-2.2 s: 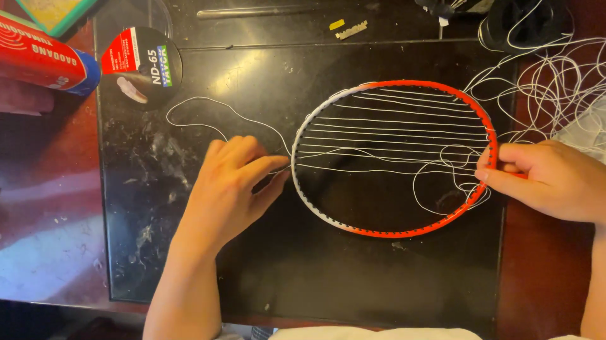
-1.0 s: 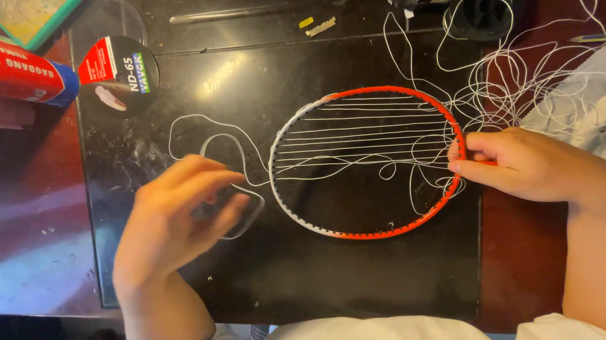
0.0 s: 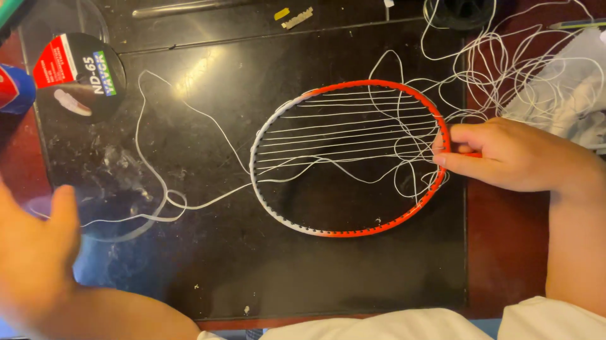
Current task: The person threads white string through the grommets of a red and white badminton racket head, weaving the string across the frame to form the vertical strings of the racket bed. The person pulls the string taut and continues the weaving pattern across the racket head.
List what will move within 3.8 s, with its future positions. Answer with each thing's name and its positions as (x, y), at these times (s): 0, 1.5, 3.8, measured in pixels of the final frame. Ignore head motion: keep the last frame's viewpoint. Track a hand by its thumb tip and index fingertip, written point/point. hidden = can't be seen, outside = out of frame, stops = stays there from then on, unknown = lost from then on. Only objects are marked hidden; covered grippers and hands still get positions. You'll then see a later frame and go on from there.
white racket string: (374, 148) (361, 148) (373, 143)
left hand: (94, 192)/(59, 165) (238, 196)/(234, 185) (67, 202)/(62, 186)

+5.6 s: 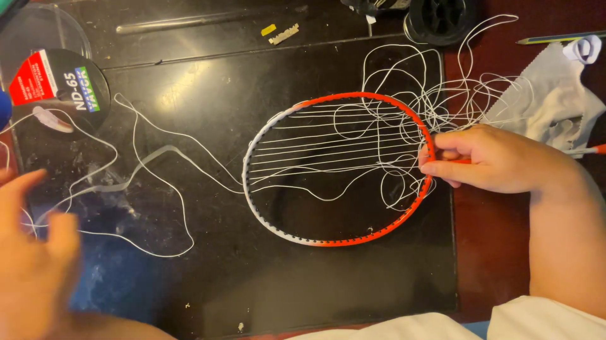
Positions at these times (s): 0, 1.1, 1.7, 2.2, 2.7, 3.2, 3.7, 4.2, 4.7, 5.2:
red and white badminton racket: (432, 159) (428, 161) (433, 160) (430, 160) (430, 158) (432, 159) (429, 157) (429, 162) (420, 166) (427, 166)
left hand: (73, 216)/(70, 179) (91, 210)/(86, 179) (234, 204)/(237, 191) (77, 188)/(75, 190) unknown
right hand: (424, 170)/(421, 168) (421, 173)/(420, 170) (425, 172)/(424, 167) (423, 171)/(422, 167) (423, 170)/(421, 166) (422, 170)/(423, 165) (422, 169)/(424, 167) (427, 181)/(419, 158) (422, 186)/(422, 170) (430, 198)/(425, 168)

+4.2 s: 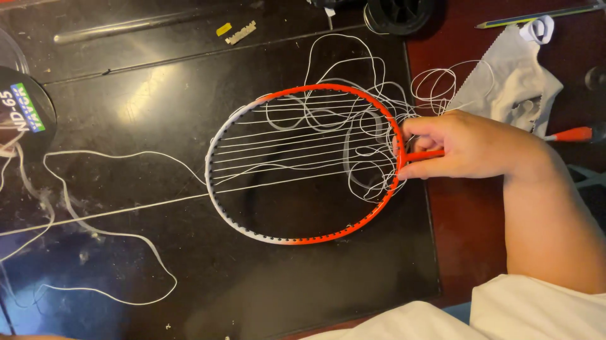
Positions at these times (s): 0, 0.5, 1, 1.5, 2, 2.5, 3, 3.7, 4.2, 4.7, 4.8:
red and white badminton racket: (402, 158) (395, 162) (403, 161) (396, 150) (383, 141) (380, 144) (360, 142) (386, 151) (383, 149) (378, 142) (378, 142)
white racket string: (328, 153) (325, 156) (333, 156) (332, 133) (332, 124) (327, 128) (300, 129) (317, 144) (320, 142) (333, 136) (320, 138)
right hand: (402, 177)/(393, 154) (398, 182)/(397, 166) (407, 193)/(400, 163) (443, 158)/(420, 110) (457, 161)/(467, 140) (399, 165)/(415, 167) (465, 174)/(473, 170) (399, 161)/(395, 149) (415, 153)/(407, 132) (454, 175)/(456, 154) (430, 213)/(431, 197)

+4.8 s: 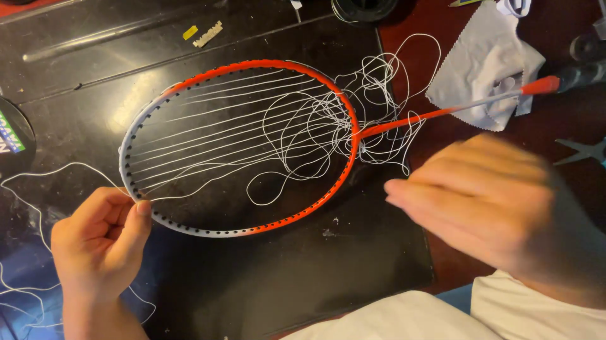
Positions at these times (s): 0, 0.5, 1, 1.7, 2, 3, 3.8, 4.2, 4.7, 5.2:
red and white badminton racket: (357, 135) (356, 134) (348, 130) (347, 127) (341, 128) (340, 130) (346, 140) stops
left hand: (144, 203)/(138, 209) (140, 206)/(134, 210) (134, 202)/(130, 203) (137, 198)/(131, 205) (129, 195)/(124, 203) (130, 196)/(127, 204) (156, 209)/(155, 207) (160, 201)/(156, 202) (156, 200)/(150, 208) (157, 202)/(150, 211)
right hand: (400, 206)/(397, 190) (366, 151)/(380, 145) (357, 148)/(364, 144) (359, 140)/(369, 144) (405, 169)/(414, 161) (394, 137)/(404, 131) (387, 142)/(401, 132) (382, 180)/(393, 171) (424, 210)/(415, 190) (383, 149)/(373, 141)

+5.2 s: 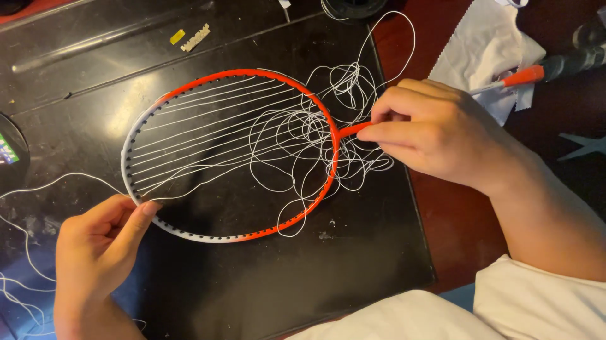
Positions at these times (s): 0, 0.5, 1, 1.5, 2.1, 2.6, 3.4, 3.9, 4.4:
red and white badminton racket: (337, 134) (337, 135) (332, 137) (334, 157) (320, 156) (320, 139) (344, 120) (344, 130) (356, 127)
white racket string: (292, 142) (291, 141) (287, 142) (293, 159) (297, 161) (287, 149) (298, 131) (284, 144) (282, 144)
left hand: (150, 204)/(144, 213) (150, 204)/(145, 211) (146, 201)/(143, 211) (135, 201)/(133, 207) (116, 196)/(120, 198) (119, 198)/(125, 201) (10, 244)/(14, 256) (51, 232)/(42, 209) (140, 227)/(129, 210)
right hand: (377, 144)/(365, 136) (353, 152)/(349, 148) (353, 165)/(358, 159) (402, 185)/(392, 171) (502, 165)/(488, 151) (485, 64)/(501, 40) (373, 126)/(370, 105) (373, 131)/(367, 115) (378, 135)/(382, 117)

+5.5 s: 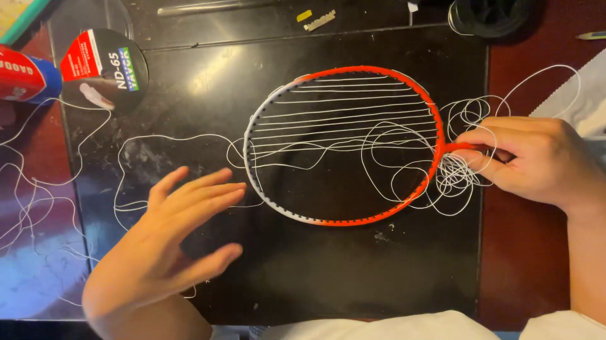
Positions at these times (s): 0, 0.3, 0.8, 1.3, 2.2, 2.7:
white racket string: (374, 142) (368, 140) (367, 140) (369, 139) (352, 143) (362, 140)
left hand: (234, 255)/(242, 193) (233, 176)/(234, 161) (112, 156)/(106, 144) (232, 189)/(234, 168) (86, 171)/(70, 145) (226, 177)/(227, 166)

